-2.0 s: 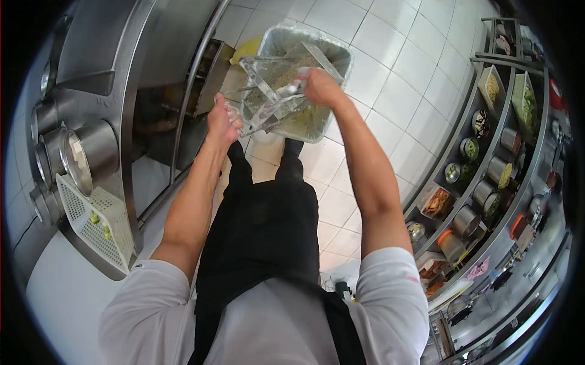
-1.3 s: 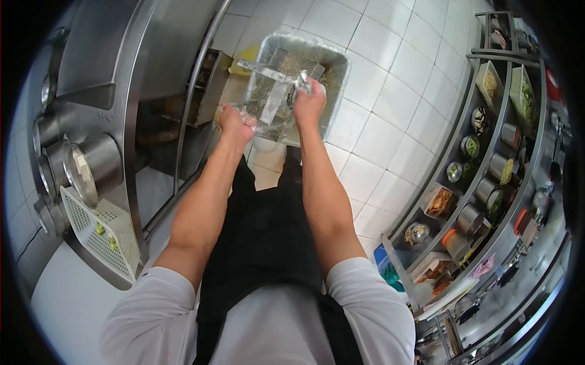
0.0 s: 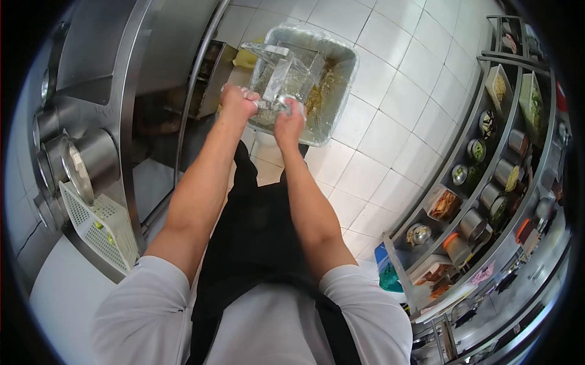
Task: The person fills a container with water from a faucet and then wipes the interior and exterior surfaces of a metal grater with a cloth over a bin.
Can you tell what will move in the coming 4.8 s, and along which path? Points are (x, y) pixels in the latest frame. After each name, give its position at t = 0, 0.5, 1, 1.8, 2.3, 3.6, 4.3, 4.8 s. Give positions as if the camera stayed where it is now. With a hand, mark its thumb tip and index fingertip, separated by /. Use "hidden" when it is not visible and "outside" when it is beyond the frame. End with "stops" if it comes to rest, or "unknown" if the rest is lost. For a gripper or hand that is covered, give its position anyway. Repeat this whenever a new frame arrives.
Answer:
perforated metal grater with frame: (288, 78) (287, 80) (296, 80) (293, 104) (290, 110) (284, 121) (285, 117) (285, 114)
soapy green scouring cloth: (283, 104) (284, 108) (336, 125) (301, 105) (272, 116) (271, 157) (276, 144) (283, 129)
left hand: (237, 84)/(236, 89) (232, 86)/(239, 90) (249, 74)/(260, 89) (240, 92)/(242, 111) (239, 102)/(235, 101) (265, 88)/(266, 97) (263, 87)/(259, 100) (267, 85)/(260, 97)
right hand: (287, 114)/(290, 102) (280, 118)/(287, 108) (338, 128)/(346, 118) (299, 107)/(292, 97) (269, 120)/(267, 109) (274, 156)/(275, 149) (266, 136)/(272, 129) (285, 137)/(288, 122)

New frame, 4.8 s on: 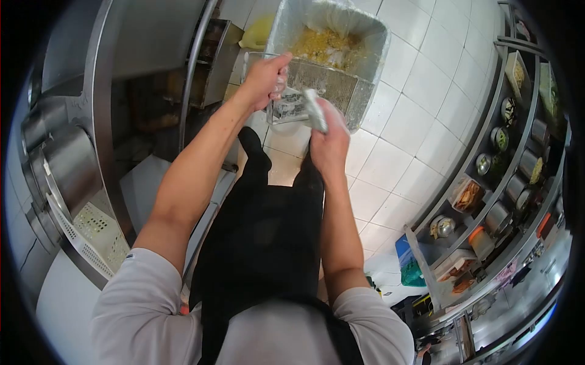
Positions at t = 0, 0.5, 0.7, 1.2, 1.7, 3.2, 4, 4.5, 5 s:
perforated metal grater with frame: (315, 91) (322, 94) (316, 91) (314, 93) (316, 94) (360, 75) (340, 73) (337, 98) (308, 92)
soapy green scouring cloth: (314, 109) (290, 86) (288, 98) (298, 108) (322, 104) (354, 115) (359, 122) (316, 124) (295, 105)
left hand: (291, 54)/(281, 69) (292, 56)/(285, 67) (291, 55)/(285, 64) (294, 56)/(286, 66) (292, 59)/(282, 69) (351, 76)/(331, 87) (314, 81)/(306, 73) (347, 90)/(324, 80) (324, 43)/(333, 30)
right hand: (317, 120)/(320, 101) (287, 91)/(286, 86) (294, 99)/(289, 91) (312, 118)/(303, 111) (329, 113)/(328, 101) (348, 120)/(351, 112) (357, 125)/(357, 115) (312, 139)/(306, 134) (306, 129)/(293, 123)

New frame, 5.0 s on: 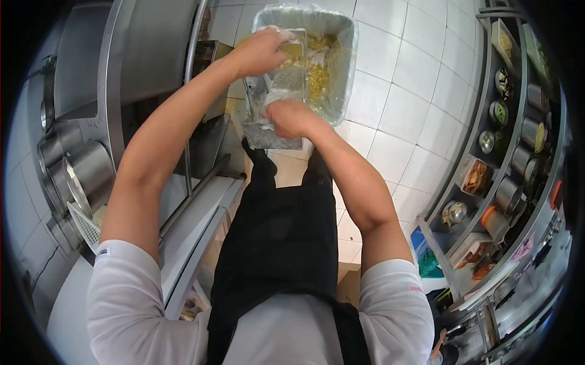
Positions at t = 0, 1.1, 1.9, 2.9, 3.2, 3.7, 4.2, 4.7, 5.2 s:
perforated metal grater with frame: (276, 91) (275, 103) (277, 96) (271, 93) (273, 92) (272, 92) (292, 76) (298, 70) (288, 73)
soapy green scouring cloth: (271, 106) (299, 143) (294, 135) (307, 87) (308, 91) (309, 92) (335, 101) (325, 95) (330, 75)
left hand: (281, 48)/(287, 35) (261, 115)/(261, 111) (270, 104)/(262, 105) (275, 109)/(252, 111) (272, 102)/(249, 105) (272, 92)/(249, 98) (318, 53)/(303, 66) (307, 37)/(306, 51) (283, 38)/(285, 45)
right hand: (284, 124)/(273, 121) (304, 147)/(301, 138) (293, 138)/(298, 129) (303, 97)/(303, 87) (305, 100)/(306, 94) (310, 97)/(309, 94) (325, 108)/(329, 99) (316, 114)/(329, 92) (324, 81)/(330, 69)

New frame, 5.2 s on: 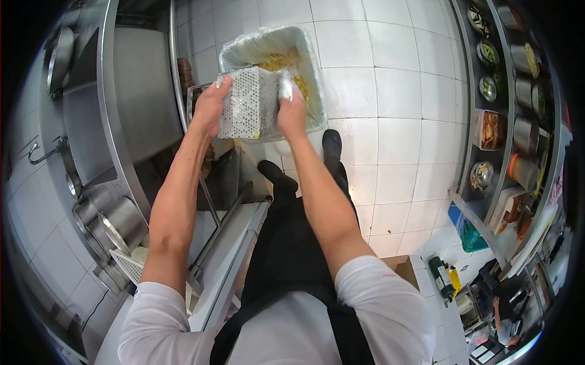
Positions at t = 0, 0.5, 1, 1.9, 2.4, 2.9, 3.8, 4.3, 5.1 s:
perforated metal grater with frame: (247, 102) (247, 104) (248, 89) (252, 90) (248, 87) (249, 85) (242, 86) (243, 85) (240, 92)
soapy green scouring cloth: (286, 88) (291, 95) (285, 104) (300, 91) (289, 92) (280, 97) (279, 94) (277, 93) (261, 82)
left hand: (228, 77)/(237, 79) (218, 79)/(232, 77) (233, 72)/(246, 72) (223, 79)/(239, 75) (228, 76)/(243, 70) (217, 82)/(234, 68) (209, 92)/(224, 80) (208, 91)/(224, 80) (224, 91)/(238, 79)
right hand: (282, 95)/(285, 82) (287, 101)/(289, 97) (282, 116)/(282, 97) (298, 105)/(299, 90) (287, 110)/(289, 90) (272, 109)/(277, 96) (278, 104)/(281, 94) (273, 107)/(276, 91) (269, 103)/(255, 87)

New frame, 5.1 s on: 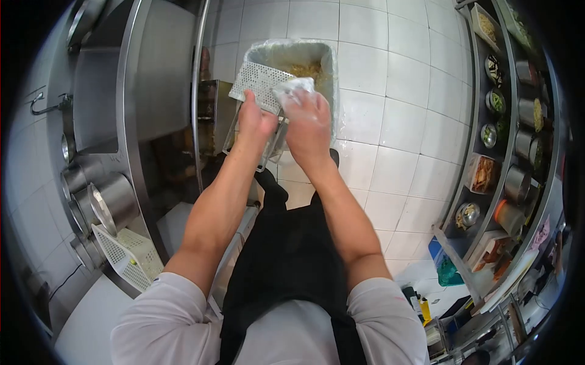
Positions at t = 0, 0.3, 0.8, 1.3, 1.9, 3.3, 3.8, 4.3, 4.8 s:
perforated metal grater with frame: (263, 96) (268, 105) (265, 105) (271, 105) (273, 101) (271, 111) (272, 110) (262, 101) (261, 98)
soapy green scouring cloth: (294, 93) (308, 75) (307, 109) (294, 133) (294, 132) hidden hidden (292, 141) (274, 125)
left hand: (248, 90)/(265, 82) (247, 97)/(263, 88) (233, 97)/(248, 88) (230, 94)/(242, 86) (276, 135)/(265, 133) (236, 120)/(233, 113) (237, 120)/(236, 113) (240, 120)/(240, 117) (247, 118)/(247, 116)
right hand: (296, 115)/(288, 96) (317, 87)/(311, 76) (303, 118)/(308, 108) (290, 131)/(294, 123) (287, 132)/(291, 125) (286, 150)/(286, 145) (288, 154)/(289, 149) (299, 153)/(295, 136) (280, 130)/(279, 131)

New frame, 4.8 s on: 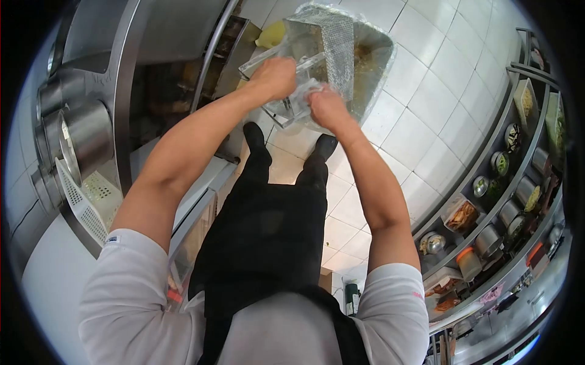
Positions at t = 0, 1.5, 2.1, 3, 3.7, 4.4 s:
perforated metal grater with frame: (311, 62) (326, 74) (323, 71) stops
soapy green scouring cloth: (306, 96) (293, 92) (299, 79) (302, 85) (290, 96) (324, 95)
right hand: (312, 104)/(309, 105) (300, 98)/(291, 87) (301, 93)/(298, 79) (300, 98)/(300, 84) (295, 100)/(291, 87) (327, 104)/(331, 91)

